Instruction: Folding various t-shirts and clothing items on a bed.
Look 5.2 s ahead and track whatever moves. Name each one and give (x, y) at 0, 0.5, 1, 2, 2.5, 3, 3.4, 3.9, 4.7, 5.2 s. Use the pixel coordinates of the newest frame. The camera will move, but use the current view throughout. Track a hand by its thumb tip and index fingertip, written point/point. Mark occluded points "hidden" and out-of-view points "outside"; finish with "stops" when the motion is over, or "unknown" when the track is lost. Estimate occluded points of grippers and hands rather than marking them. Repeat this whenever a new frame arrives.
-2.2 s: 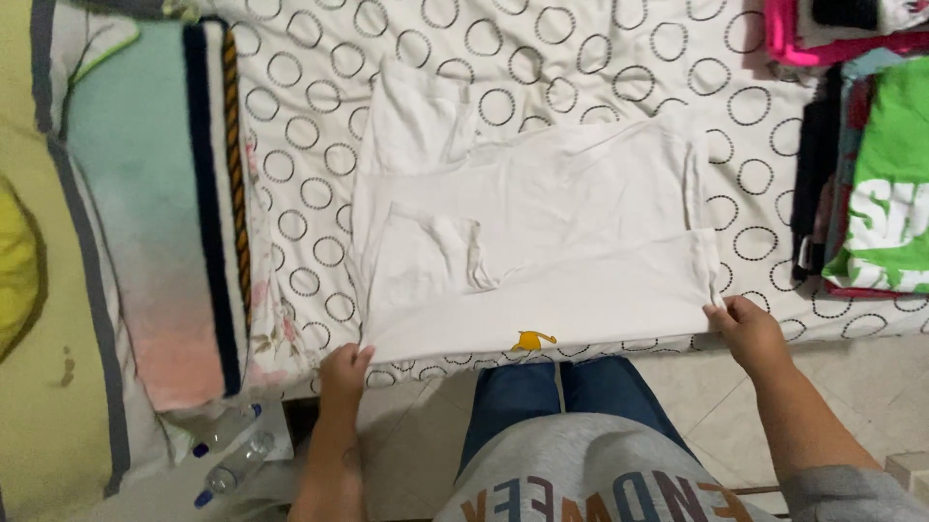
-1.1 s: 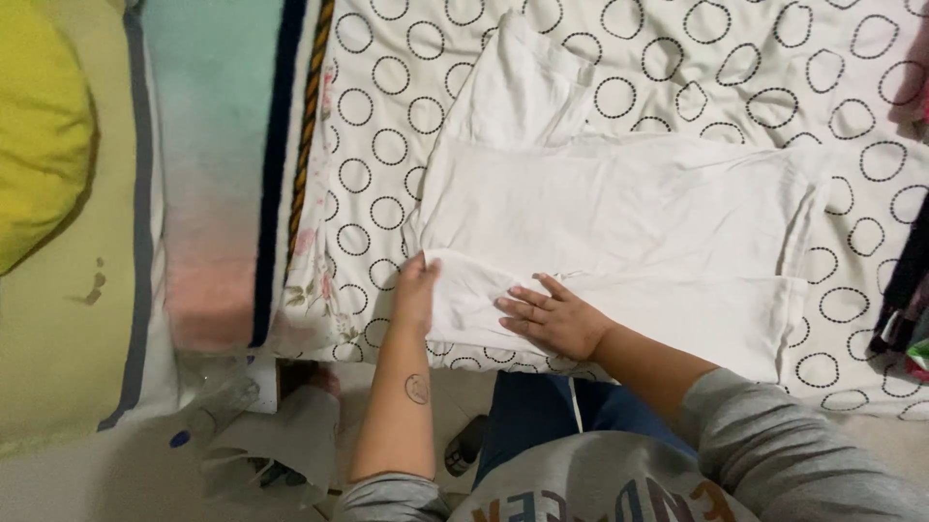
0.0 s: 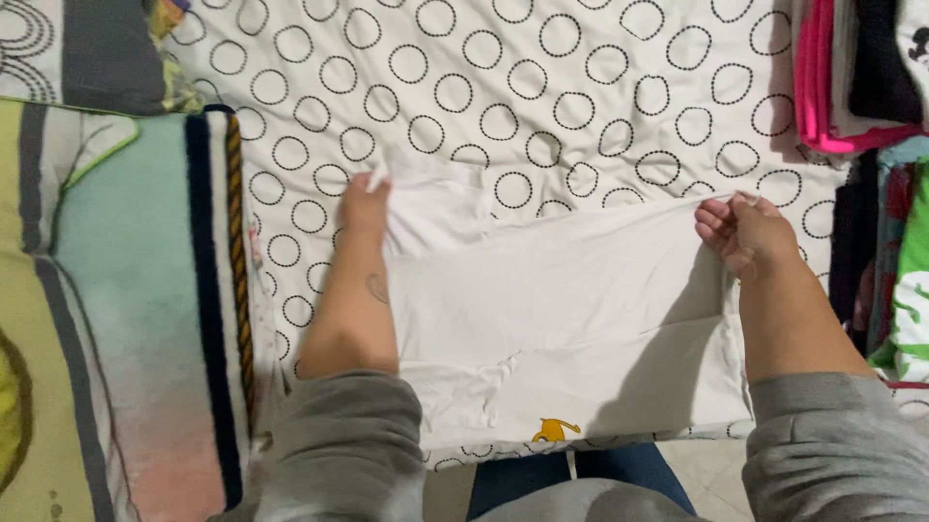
white Adventure Time t-shirt: (559, 319) (558, 375) (558, 420) (560, 405) (570, 406) (558, 434) (559, 422) (576, 416) (449, 427) (416, 432)
left hand: (393, 182)/(377, 175) (374, 378)/(377, 374) (363, 452)/(375, 454) (394, 328)/(375, 319) (431, 378)/(410, 355) (416, 473)/(412, 448) (416, 377)/(400, 364) (524, 416)/(509, 364) (377, 445)/(371, 431) (394, 426)/(395, 415)
right hand: (738, 195)/(734, 195) (775, 303)/(763, 313) (762, 383)/(791, 362) (649, 316)/(673, 292) (705, 350)/(749, 321) (479, 444)/(472, 424) (506, 367)/(506, 370) (740, 376)/(783, 375) (427, 417)/(453, 356) (419, 477)/(389, 414)

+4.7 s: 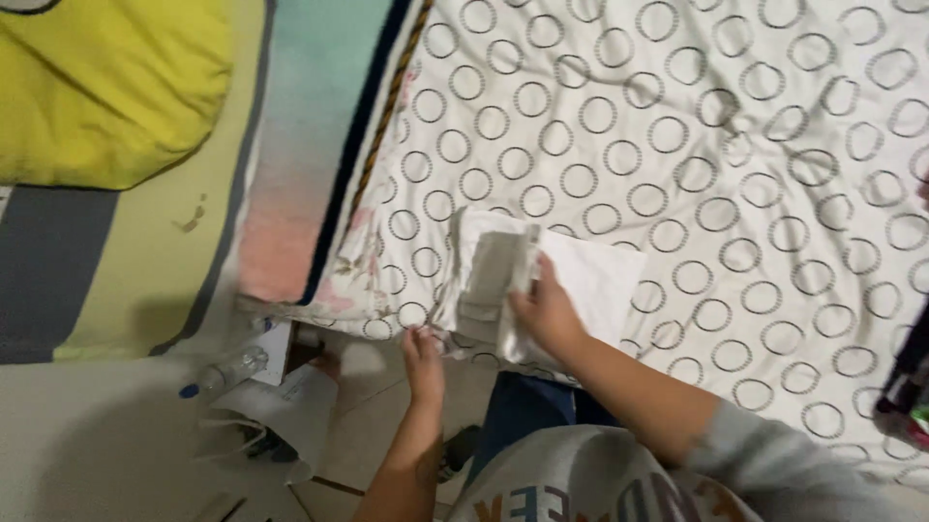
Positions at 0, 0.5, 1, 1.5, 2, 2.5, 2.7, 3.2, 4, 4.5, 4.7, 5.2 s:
white Adventure Time t-shirt: (549, 290) (512, 284) (550, 347) outside outside outside outside outside stops
red and blue striped football jersey: hidden hidden hidden outside outside outside outside outside outside outside outside (738, 49)
left hand: (426, 330)/(417, 322) (452, 314)/(448, 311) (450, 309)/(439, 283) (710, 345)/(698, 349) outside outside (917, 429)/(903, 414) (657, 360)/(649, 346) (639, 40)/(636, 27) outside (649, 98)/(639, 90) (689, 281)/(685, 265)
right hand: (512, 293)/(545, 252) (476, 353)/(472, 284) (608, 301)/(570, 300) (907, 498)/(892, 427) outside outside outside outside (703, 146)/(741, 165) (704, 140)/(743, 149) (698, 140)/(740, 144) (749, 194)/(749, 177)

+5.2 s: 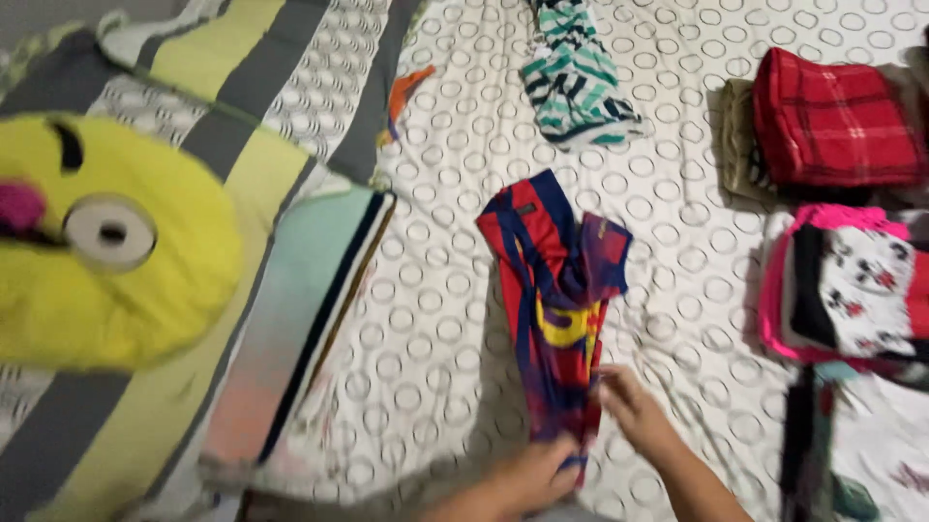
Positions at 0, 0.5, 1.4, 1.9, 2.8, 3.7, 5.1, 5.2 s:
red and blue striped football jersey: (556, 304) (601, 407) (565, 462) (465, 400) (555, 375) (578, 254) (559, 392) (555, 391)
left hand: (576, 468)/(573, 453) outside outside/(398, 515) (579, 471)/(577, 466) (414, 380)/(408, 379) (306, 187)/(312, 198) outside outside/(381, 520)
right hand: (605, 389)/(606, 374) (679, 515)/(681, 465) (689, 336)/(641, 321) (598, 446)/(581, 422) outside unknown

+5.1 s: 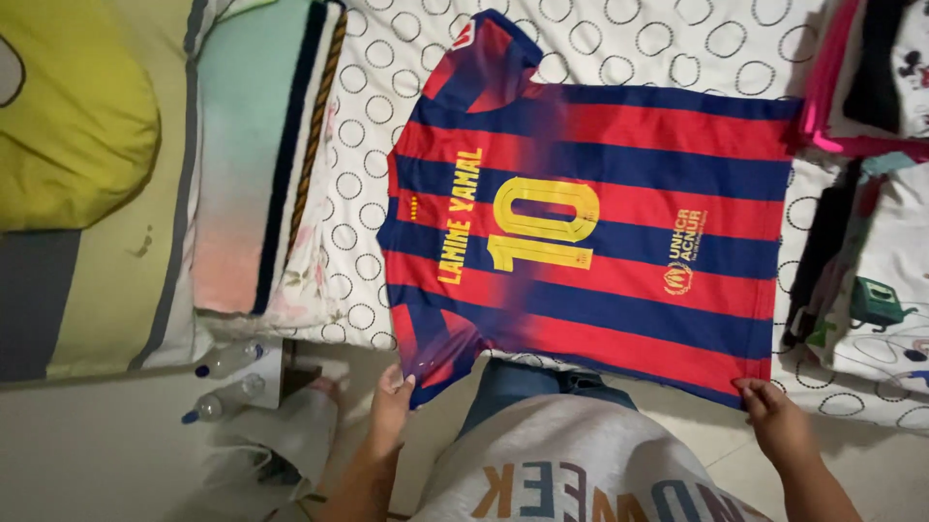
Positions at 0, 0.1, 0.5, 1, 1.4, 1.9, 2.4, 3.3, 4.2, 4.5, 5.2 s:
red and blue striped football jersey: (581, 232) (576, 231) (582, 218) (584, 213) (586, 213) (577, 237) (591, 238) (587, 238) (610, 249) (608, 249) (592, 275)
left hand: (411, 372)/(404, 362) (409, 372)/(397, 354) (390, 235)/(393, 232) (396, 273)/(381, 267) (390, 260)/(384, 260) (386, 281)/(377, 277) (459, 200)/(457, 198) (428, 250)/(470, 254) (459, 129)/(451, 119) (496, 95)/(483, 96) (426, 282)/(440, 270)
right hand: (744, 387)/(735, 383) (743, 393)/(737, 388) (795, 322)/(789, 319) (754, 315)/(761, 316) (757, 327)/(756, 324) (750, 342)/(747, 350) (674, 270)/(680, 267) (502, 271)/(498, 261) (805, 199)/(815, 200) (807, 188)/(804, 192) (781, 288)/(791, 272)

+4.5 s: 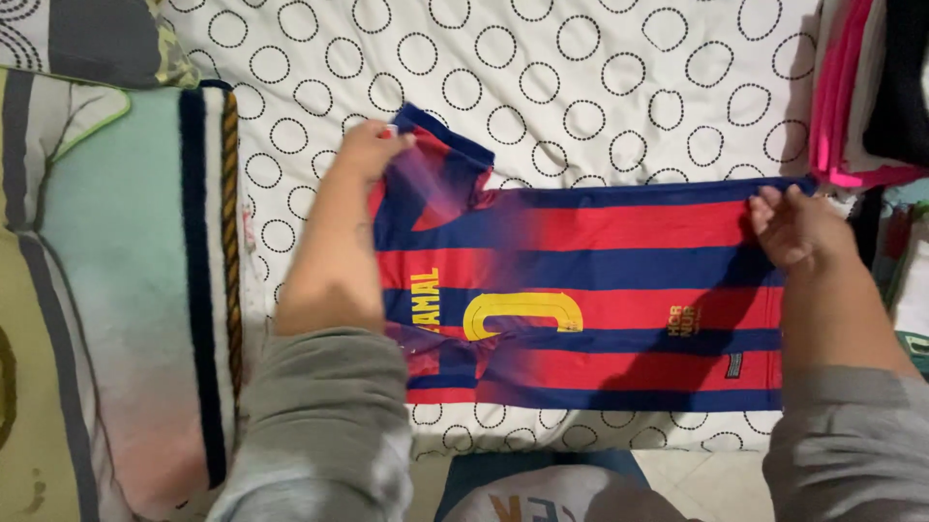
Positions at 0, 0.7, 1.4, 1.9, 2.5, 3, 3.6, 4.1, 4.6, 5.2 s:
red and blue striped football jersey: (573, 297) (559, 341) (555, 333) (553, 330) (558, 325) (513, 339) (513, 317) (433, 348) (436, 320) (427, 309)
left hand: (411, 142)/(396, 141) (376, 387)/(388, 374) (331, 261)/(335, 272) (437, 296)/(411, 272) (425, 402)/(403, 374) (528, 448)/(516, 409) (661, 336)/(626, 309) (381, 328)/(398, 315) (363, 324)/(355, 316) (352, 354)/(361, 346)
right hand: (788, 188)/(785, 189) (764, 319)/(774, 298) (754, 274)/(793, 261) (621, 307)/(631, 276) (748, 339)/(752, 335) (640, 374)/(672, 317) (644, 358)/(651, 327) (496, 407)/(489, 342) (476, 397)/(448, 352) (429, 358)/(390, 331)

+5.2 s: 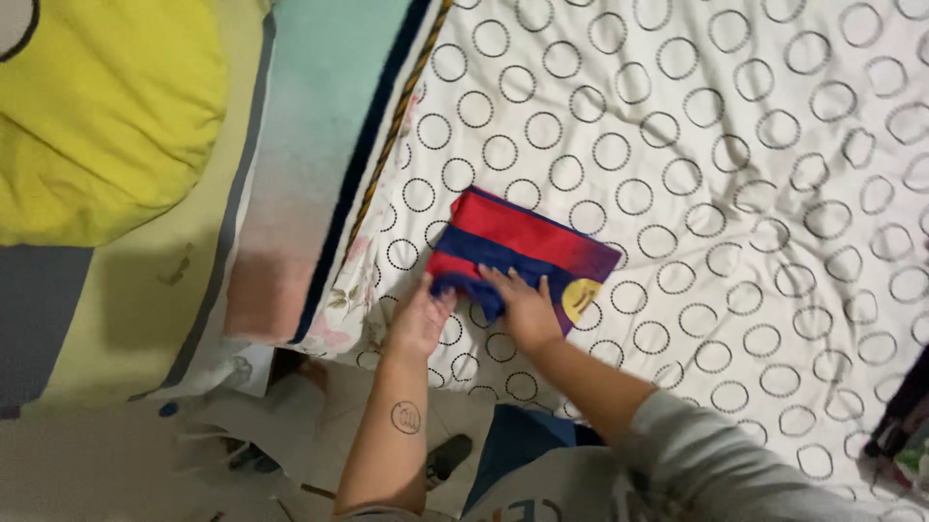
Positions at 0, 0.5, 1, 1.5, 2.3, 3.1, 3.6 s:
red and blue striped football jersey: (523, 261) (669, 382) outside outside outside stops
green, white and navy striped garment: hidden hidden outside outside outside outside (727, 304)
left hand: (432, 281)/(438, 280) (571, 346)/(611, 340) outside outside (686, 109)/(682, 90) (674, 113)/(656, 107) (585, 439)/(581, 426)
right hand: (510, 307)/(486, 267) (766, 397)/(717, 396) outside outside (722, 205)/(771, 178) (715, 186)/(764, 166) (660, 426)/(624, 405)

